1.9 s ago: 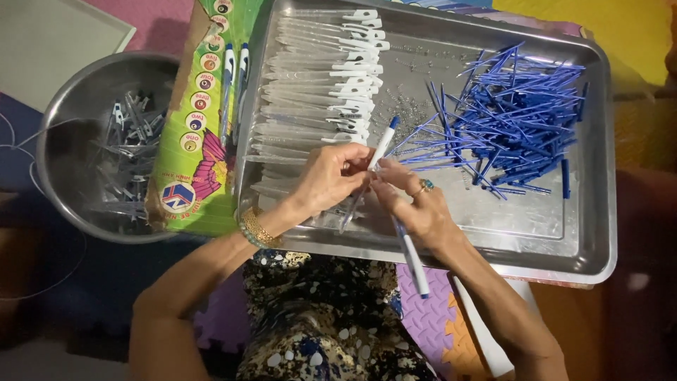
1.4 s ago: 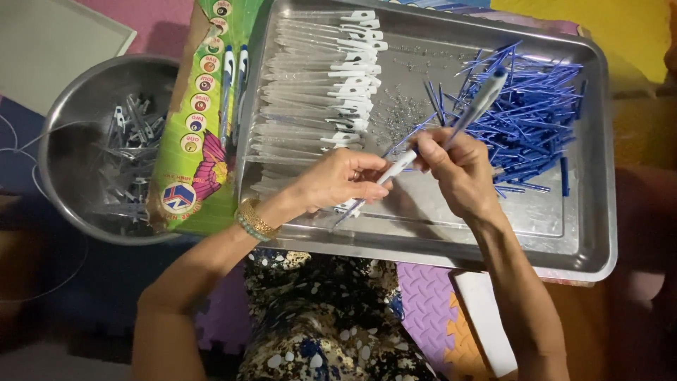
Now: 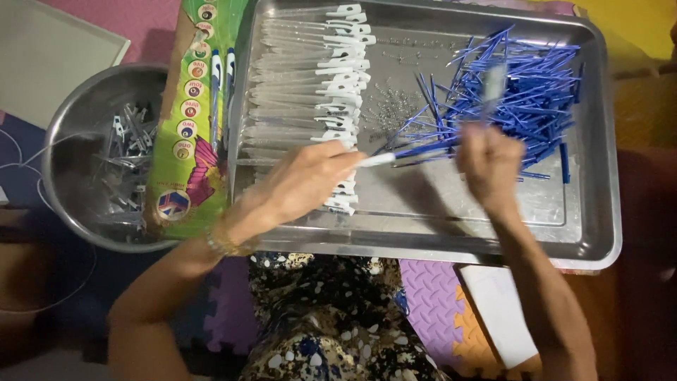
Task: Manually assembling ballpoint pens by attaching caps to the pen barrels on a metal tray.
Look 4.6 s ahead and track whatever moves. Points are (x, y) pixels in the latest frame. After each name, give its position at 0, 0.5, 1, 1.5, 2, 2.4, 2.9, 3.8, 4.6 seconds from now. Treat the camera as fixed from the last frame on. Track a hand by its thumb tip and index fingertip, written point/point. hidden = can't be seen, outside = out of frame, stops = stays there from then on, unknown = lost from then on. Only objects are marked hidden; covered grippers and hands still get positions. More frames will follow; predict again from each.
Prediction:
clear pen with white clip and blue button: (488, 111) (538, 113) (602, 118) (555, 134) (457, 128) (529, 115) (566, 120) (478, 149) (430, 210)
clear pen with white clip: (323, 167) (328, 152) (302, 174) hidden hidden hidden hidden hidden hidden
clear pen with white clip: (215, 99) (215, 99) (215, 99) (215, 99) (215, 99) (212, 97) (236, 72) (371, 146) (371, 150)
left hand: (348, 171)/(364, 163) (350, 144)/(353, 145) (322, 174)/(332, 165) (305, 212)/(312, 195) (203, 107)/(193, 87) (209, 104)/(203, 117) (255, 100)/(265, 86) (376, 165)/(382, 135) (381, 158)/(385, 143)
right hand: (459, 133)/(459, 153) (525, 121)/(551, 133) (577, 115)/(607, 141) (540, 139)/(554, 157) (461, 141)/(463, 130) (516, 128)/(529, 150) (521, 116)/(500, 122) (386, 141)/(402, 130) (392, 154)/(386, 153)

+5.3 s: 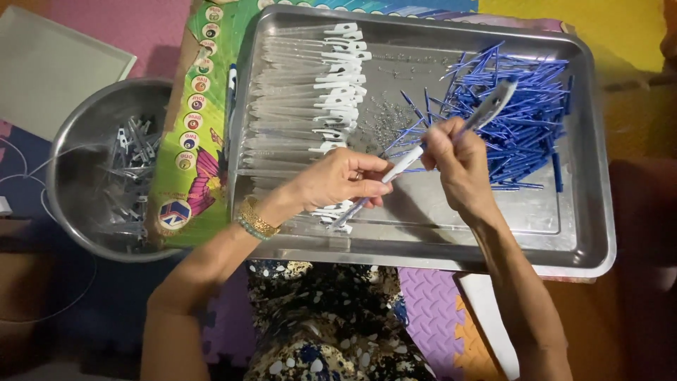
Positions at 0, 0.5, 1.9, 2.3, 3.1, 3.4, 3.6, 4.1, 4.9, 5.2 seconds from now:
clear pen with white clip and blue button: (468, 125) (579, 96) (400, 160) (454, 134) (500, 144) (453, 155) (453, 157) (451, 150) (480, 108) (498, 91)
clear pen with white clip: (378, 187) (341, 147) (291, 192) hidden hidden hidden hidden hidden hidden hidden
clear pen with white clip: (230, 106) (230, 106) (230, 106) (230, 106) (271, 107) (349, 149) (354, 152) (358, 150) (369, 167) (374, 186)
left hand: (388, 193)/(399, 174) (360, 125)/(355, 148) (305, 201)/(313, 192) (230, 117)/(222, 98) (276, 122)/(280, 106) (360, 161)/(362, 138) (364, 166)/(368, 139) (368, 161)/(372, 137) (381, 174)/(393, 151) (386, 192)/(409, 149)
right hand: (431, 128)/(423, 140) (542, 98)/(531, 116) (397, 166)/(393, 154) (442, 143)/(446, 137) (435, 137)/(442, 137) (383, 143)/(404, 142) (382, 143)/(402, 144) (390, 136)/(403, 140) (437, 113)/(416, 115) (476, 92)/(466, 115)

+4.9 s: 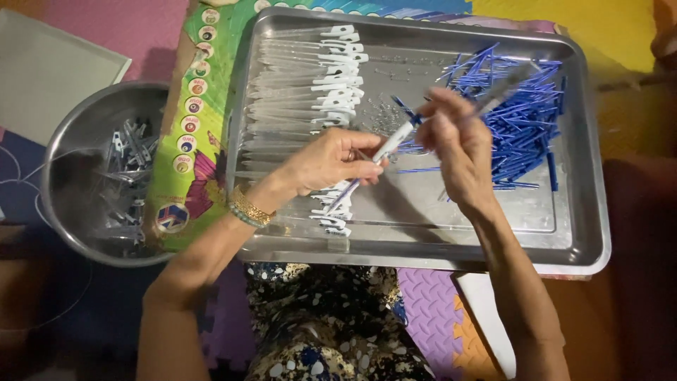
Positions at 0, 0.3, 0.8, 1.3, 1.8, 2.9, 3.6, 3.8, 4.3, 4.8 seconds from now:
clear pen with white clip and blue button: (481, 108) (498, 92) (553, 111) (467, 135) (457, 131) (528, 121) (522, 133) (552, 122) (499, 155) (456, 158)
clear pen with white clip: (371, 167) (377, 186) (351, 145) (344, 117) (344, 119) (287, 170) hidden hidden hidden hidden
clear pen with white clip: hidden hidden hidden hidden hidden hidden (221, 158) (185, 142) (320, 154) (354, 160)
left hand: (383, 174)/(394, 151) (388, 192)/(410, 149) (358, 121)/(365, 140) (363, 108)/(358, 126) (362, 121)/(359, 128) (313, 178)/(319, 165) (218, 141)/(222, 134) (201, 139)/(199, 129) (330, 162)/(333, 113) (358, 161)/(370, 132)
right hand: (439, 113)/(418, 115) (476, 93)/(466, 115) (534, 120)/(538, 111) (453, 152)/(462, 140) (466, 134)/(467, 130) (520, 129)/(523, 138) (505, 134)/(510, 154) (542, 130)/(519, 146) (426, 146)/(445, 138) (391, 150)/(405, 146)

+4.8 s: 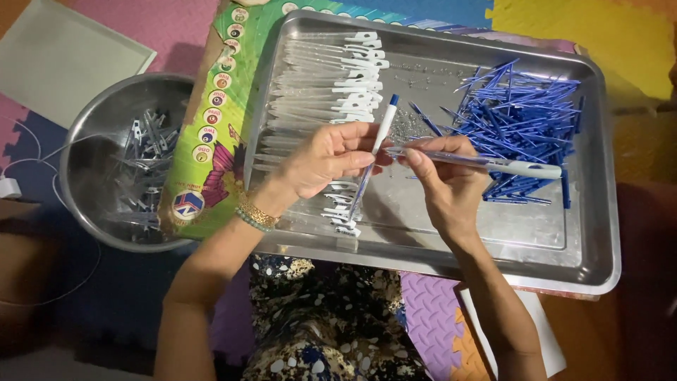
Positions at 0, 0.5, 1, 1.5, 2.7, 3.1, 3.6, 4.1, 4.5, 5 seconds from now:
clear pen with white clip and blue button: (474, 162) (473, 159) (477, 160) (473, 169) (601, 122) (505, 126) (503, 134) (529, 127) (621, 133) (617, 140)
clear pen with white clip: (371, 159) (378, 165) (379, 165) (380, 165) (375, 203) (386, 189) (352, 148) (391, 153) (391, 151) (320, 207)
left hand: (376, 160)/(389, 132) (384, 168)/(397, 141) (385, 168)/(398, 146) (386, 171)/(396, 143) (388, 207)/(420, 165) (396, 191)/(429, 154) (368, 128)/(369, 138) (412, 161)/(424, 143) (409, 153)/(415, 145) (339, 213)/(344, 207)
right hand: (409, 150)/(423, 147) (407, 151)/(420, 149) (414, 149)/(424, 148) (405, 153)/(415, 156) (569, 124)/(566, 146) (474, 128)/(458, 133) (481, 132)/(472, 133) (491, 129)/(473, 135) (576, 122)/(561, 133) (592, 136)/(583, 120)

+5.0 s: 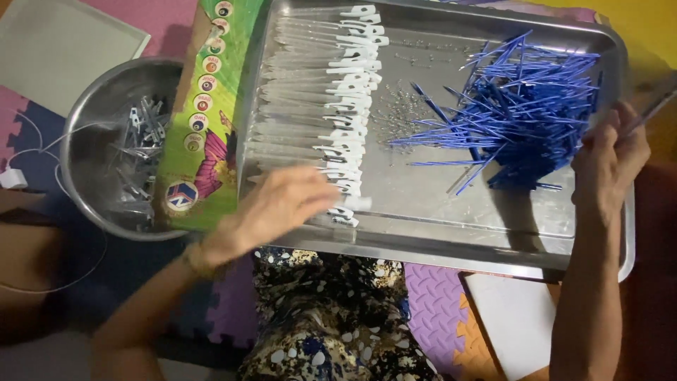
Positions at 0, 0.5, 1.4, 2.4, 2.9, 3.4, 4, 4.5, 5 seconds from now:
clear pen with white clip and blue button: (640, 121) (624, 120) (610, 127) (602, 119) (589, 113) (597, 113) (542, 133) (412, 133) (485, 182)
clear pen with white clip: hidden hidden hidden hidden (225, 189) (204, 208) (273, 162) (371, 188) (380, 181)
left hand: (335, 203)/(340, 197) (244, 87)/(236, 62) (256, 80)/(237, 55) (251, 131)/(227, 86) (231, 184)/(221, 156) (207, 178)/(185, 156) (275, 156)/(281, 122) (379, 194)/(392, 158) (388, 187)/(400, 159)
right hand: (611, 117)/(602, 99) (586, 122)/(581, 107) (579, 122)/(567, 113) (569, 122)/(562, 113) (565, 123)/(556, 114) (570, 120)/(561, 130) (513, 127)/(497, 141) (378, 168)/(395, 161) (401, 172)/(417, 166)

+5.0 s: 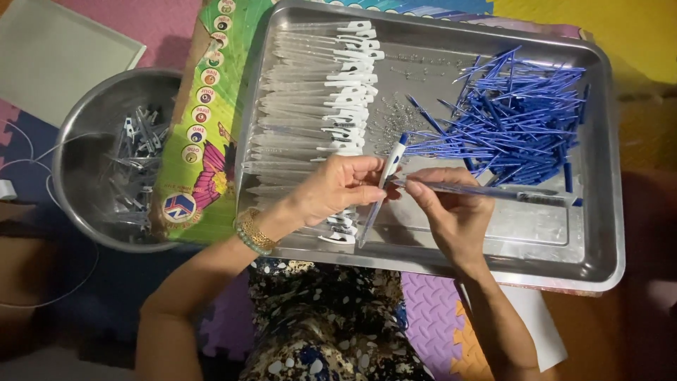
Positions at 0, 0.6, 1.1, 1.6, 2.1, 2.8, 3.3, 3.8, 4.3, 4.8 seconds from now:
clear pen with white clip and blue button: (487, 192) (486, 189) (493, 184) (424, 243) (496, 195) (453, 201) (499, 118) (625, 115) (628, 118) (638, 123)
clear pen with white clip: (382, 192) (386, 190) (390, 192) (392, 180) (402, 177) (396, 180) (395, 213) (374, 202) (374, 165) (317, 174)
left hand: (390, 197)/(401, 169) (394, 197)/(404, 171) (396, 197)/(403, 176) (400, 182)/(405, 161) (408, 185)/(419, 162) (403, 187)/(411, 162) (407, 218)/(427, 177) (393, 201)/(419, 164) (408, 157)/(407, 157) (333, 180)/(335, 177)
right hand: (403, 182)/(419, 177) (408, 178)/(421, 175) (409, 176)/(421, 172) (402, 197)/(399, 193) (412, 167)/(423, 169) (414, 185)/(420, 182) (466, 143)/(456, 155) (587, 122)/(583, 138) (598, 122)/(590, 140) (602, 128)/(593, 154)

